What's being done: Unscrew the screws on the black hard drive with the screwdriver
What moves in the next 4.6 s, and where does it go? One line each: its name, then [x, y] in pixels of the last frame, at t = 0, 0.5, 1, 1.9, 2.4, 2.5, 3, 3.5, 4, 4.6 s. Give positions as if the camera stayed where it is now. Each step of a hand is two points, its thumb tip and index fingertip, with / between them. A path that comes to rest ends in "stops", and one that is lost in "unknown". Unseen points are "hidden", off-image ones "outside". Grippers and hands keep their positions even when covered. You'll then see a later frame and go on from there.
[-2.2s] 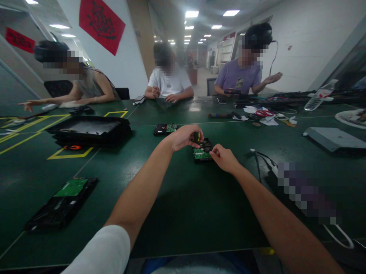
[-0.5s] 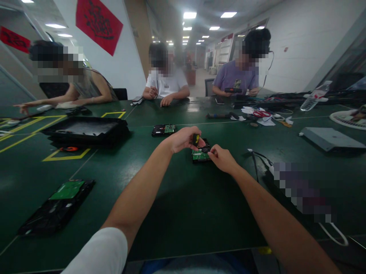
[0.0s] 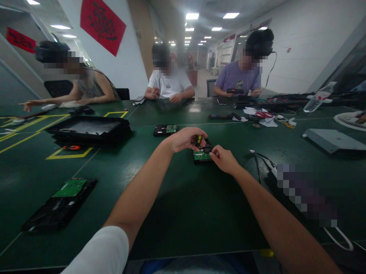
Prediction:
left hand: [205, 131]/[207, 137] [203, 131]/[206, 138] [202, 130]/[203, 137] [201, 126]/[203, 136] [201, 128]/[202, 135] [200, 129]/[202, 135] [201, 130]/[204, 136] [201, 127]/[201, 131] [202, 130]/[204, 135] [202, 131]/[204, 135]

